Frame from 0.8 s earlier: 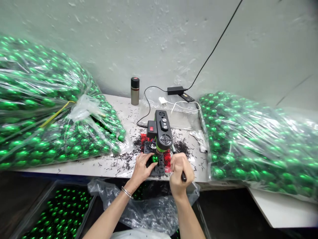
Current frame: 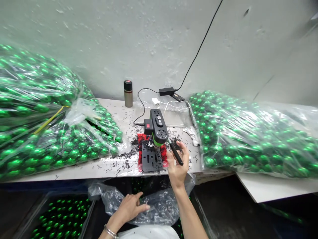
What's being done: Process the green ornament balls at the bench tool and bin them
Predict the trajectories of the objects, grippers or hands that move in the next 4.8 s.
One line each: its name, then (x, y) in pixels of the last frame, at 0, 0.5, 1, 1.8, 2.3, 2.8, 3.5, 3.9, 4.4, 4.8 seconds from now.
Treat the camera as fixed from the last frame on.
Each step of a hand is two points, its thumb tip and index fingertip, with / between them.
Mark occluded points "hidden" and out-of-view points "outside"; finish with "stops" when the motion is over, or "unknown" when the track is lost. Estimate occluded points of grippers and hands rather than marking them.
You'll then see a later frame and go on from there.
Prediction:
clear plastic collection bag: (147, 202) (145, 199) (142, 201) (144, 217) (126, 203) (142, 203) stops
large bag of green balls with yellow tie: (50, 118) (50, 118) (50, 118) (50, 118) (50, 118) outside outside outside (60, 112) (60, 112)
green ornament ball: hidden hidden hidden hidden hidden hidden hidden hidden (123, 140) (131, 152)
left hand: (147, 205)/(143, 194) (148, 222)/(147, 232) (119, 219)/(125, 220) outside/(138, 229) (130, 179)/(132, 171) unknown
right hand: (169, 153)/(176, 144) (144, 218)/(146, 204) unknown

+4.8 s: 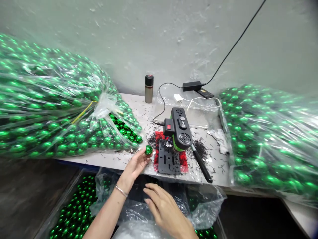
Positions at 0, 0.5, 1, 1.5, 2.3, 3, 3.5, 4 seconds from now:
drill press lever handle: (202, 166) (202, 166) (202, 166) (203, 172) (190, 179) (205, 175) (200, 177) (200, 177)
green ornament ball: (148, 150) (167, 155) (170, 157) (170, 157) (171, 158) (167, 172) hidden hidden
left hand: (147, 147)/(149, 148) (168, 157)/(166, 151) (173, 160)/(171, 153) (173, 160)/(171, 153) (173, 161)/(171, 153) (170, 178)/(167, 165) (141, 138)/(141, 137) (145, 137)/(143, 131)
right hand: (149, 201)/(143, 191) (165, 205)/(159, 195) (191, 190)/(186, 178) (195, 169)/(190, 163) (190, 173)/(181, 175) (198, 159)/(192, 172) (195, 162)/(190, 174) (194, 163)/(188, 174)

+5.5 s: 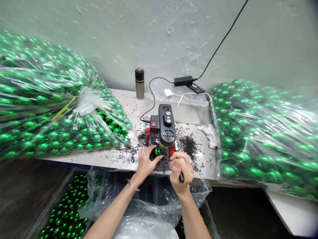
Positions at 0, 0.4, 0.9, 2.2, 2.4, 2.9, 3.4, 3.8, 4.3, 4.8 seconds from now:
drill press lever handle: (180, 173) (180, 173) (180, 174) (176, 174) (175, 174) (186, 169) (184, 170) (183, 170) stops
green ornament ball: hidden hidden hidden hidden hidden hidden hidden (121, 129) (139, 147) (153, 141)
left hand: (160, 154)/(157, 147) (161, 155)/(160, 148) (155, 154)/(155, 146) (162, 156)/(160, 150) (162, 157)/(160, 150) (162, 158)/(160, 150) (124, 135)/(126, 132) (122, 130)/(121, 128) (138, 147)/(139, 140) (137, 148)/(136, 145)
right hand: (176, 160)/(171, 169) (177, 161)/(171, 169) (176, 160)/(171, 169) (174, 166)/(168, 169) (174, 167)/(168, 169) (180, 157)/(175, 167) (179, 155)/(175, 168) (178, 156)/(172, 166) (178, 157)/(173, 168) (177, 158)/(172, 169)

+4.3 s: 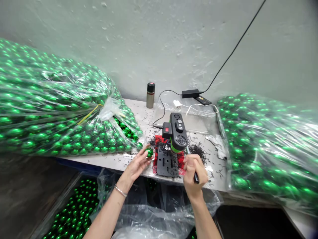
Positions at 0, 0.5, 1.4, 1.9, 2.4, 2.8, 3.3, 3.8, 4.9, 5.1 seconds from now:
drill press lever handle: (194, 174) (194, 175) (194, 175) (201, 166) (201, 168) (200, 169) (195, 176) (187, 178) (195, 174) (194, 175)
green ornament ball: (150, 153) (162, 148) (151, 152) (145, 155) (152, 154) (166, 158) (169, 160) (169, 160) hidden hidden
left hand: (149, 152)/(150, 145) (147, 154)/(146, 150) (157, 162)/(161, 155) (150, 156)/(148, 151) (151, 152)/(152, 147) (167, 159)/(165, 153) (170, 162)/(169, 155) (170, 163)/(170, 156) (141, 145)/(141, 145) (141, 148)/(142, 145)
right hand: (189, 161)/(185, 172) (188, 162)/(185, 172) (189, 163)/(184, 173) (194, 152)/(190, 164) (193, 152)/(189, 165) (192, 154)/(188, 166) (189, 163)/(184, 171) (186, 172)/(179, 174) (190, 161)/(185, 172) (189, 162)/(184, 173)

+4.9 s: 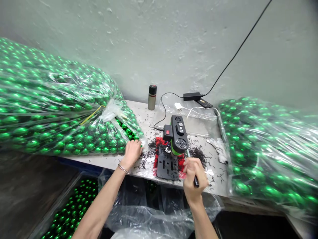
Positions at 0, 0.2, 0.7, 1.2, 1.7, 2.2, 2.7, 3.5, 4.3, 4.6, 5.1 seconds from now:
drill press lever handle: (195, 178) (194, 178) (194, 178) (194, 179) (189, 182) (186, 181) (195, 179) (194, 179) (193, 180) (193, 180) (187, 182)
green ornament ball: hidden hidden (149, 150) (166, 160) (169, 162) (170, 161) (159, 200) hidden hidden hidden hidden
green ornament ball: hidden hidden hidden hidden hidden hidden hidden (139, 140) (167, 161) (169, 161) (170, 162)
left hand: (141, 146)/(142, 146) (141, 149)/(143, 146) (149, 149)/(149, 143) (167, 163)/(167, 156) (170, 164)/(170, 158) (171, 165)/(170, 158) (160, 178)/(159, 163) (140, 139)/(141, 136) (168, 165)/(168, 157) (171, 164)/(170, 158) (172, 166)/(170, 159)
right hand: (190, 164)/(185, 175) (190, 165)/(184, 176) (189, 165)/(184, 175) (190, 166)/(184, 175) (187, 171)/(180, 176) (184, 173)/(178, 177) (190, 166)/(185, 175) (189, 167)/(184, 176) (189, 166)/(184, 175) (188, 167)/(183, 175) (185, 175)/(178, 177)

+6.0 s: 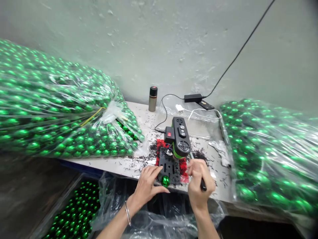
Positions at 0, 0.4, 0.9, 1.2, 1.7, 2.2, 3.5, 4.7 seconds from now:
drill press lever handle: (201, 182) (198, 183) (197, 184) (197, 183) (197, 184) (195, 185) (199, 182) (198, 184)
green ornament ball: hidden (141, 136) (143, 140) (149, 147) (168, 162) (170, 164) (164, 188) hidden
left hand: (167, 182)/(163, 165) (141, 137)/(141, 136) (144, 143)/(144, 139) (150, 146)/(151, 143) (169, 166)/(168, 159) (172, 168)/(170, 161) (160, 169)/(156, 156) (164, 159)/(163, 154)
right hand: (195, 164)/(190, 175) (192, 168)/(187, 177) (192, 169)/(186, 178) (192, 169)/(185, 178) (192, 169)/(186, 178) (191, 173)/(184, 180) (195, 165)/(189, 175) (194, 168)/(185, 177)

